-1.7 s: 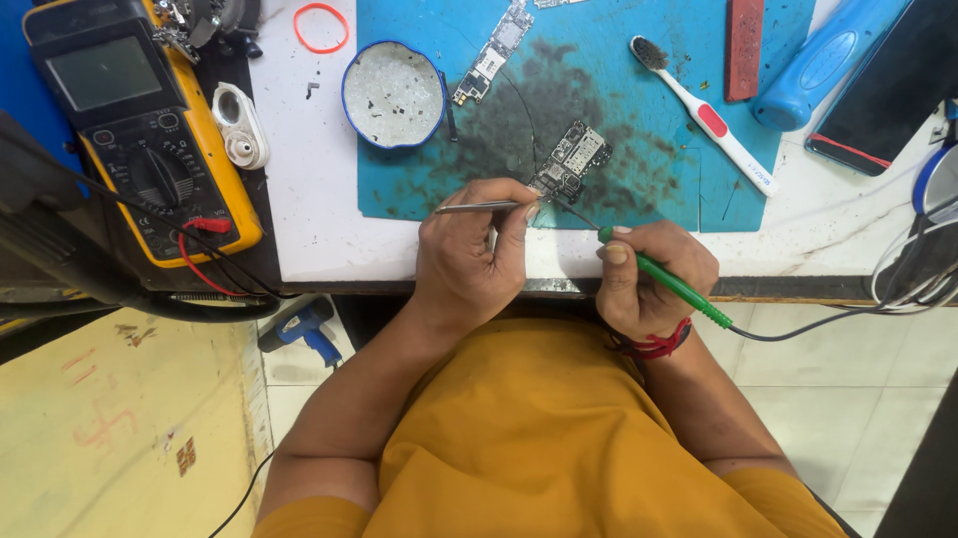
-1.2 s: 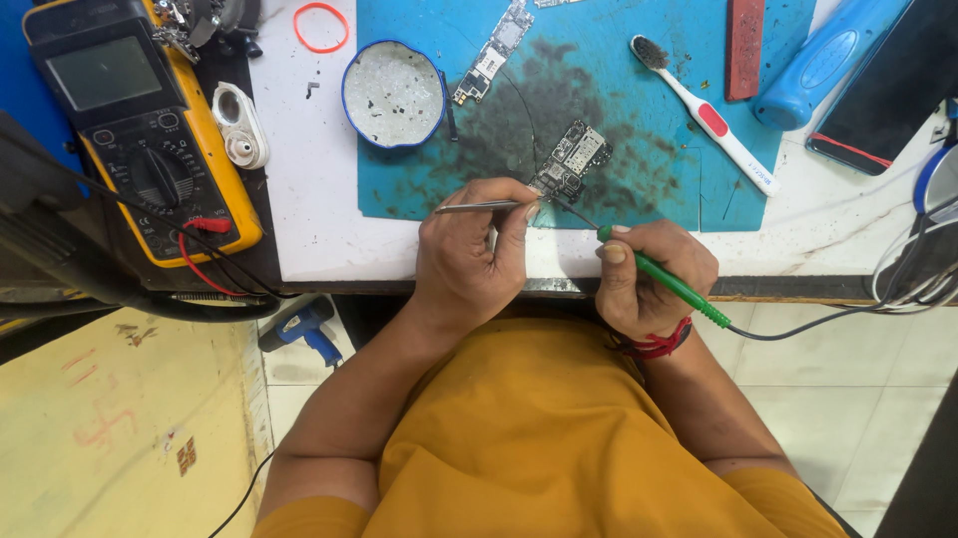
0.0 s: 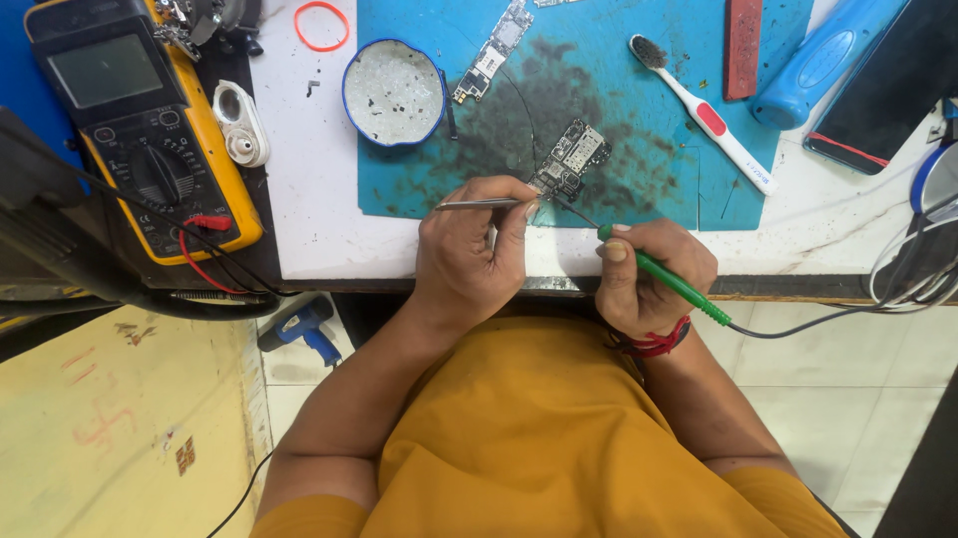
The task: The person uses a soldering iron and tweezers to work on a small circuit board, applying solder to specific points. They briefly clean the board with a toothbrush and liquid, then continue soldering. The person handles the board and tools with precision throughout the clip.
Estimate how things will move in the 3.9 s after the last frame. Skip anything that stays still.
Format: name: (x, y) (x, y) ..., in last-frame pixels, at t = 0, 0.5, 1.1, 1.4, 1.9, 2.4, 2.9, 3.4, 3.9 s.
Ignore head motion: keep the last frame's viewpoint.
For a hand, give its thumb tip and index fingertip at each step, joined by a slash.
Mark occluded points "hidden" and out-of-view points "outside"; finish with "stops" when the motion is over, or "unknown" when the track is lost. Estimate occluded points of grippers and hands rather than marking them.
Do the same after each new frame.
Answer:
green soldering iron: (653, 267) (655, 267) (652, 268) (654, 268) (651, 268) (660, 268) (609, 197) (632, 182) (632, 256)
right hand: (611, 236)/(624, 232) (612, 235)/(623, 231) (613, 235)/(622, 232) (613, 236)/(623, 232) (610, 235)/(620, 232) (625, 232)/(633, 222) (607, 189)/(591, 159) (580, 192)/(611, 146) (605, 227)/(619, 212)

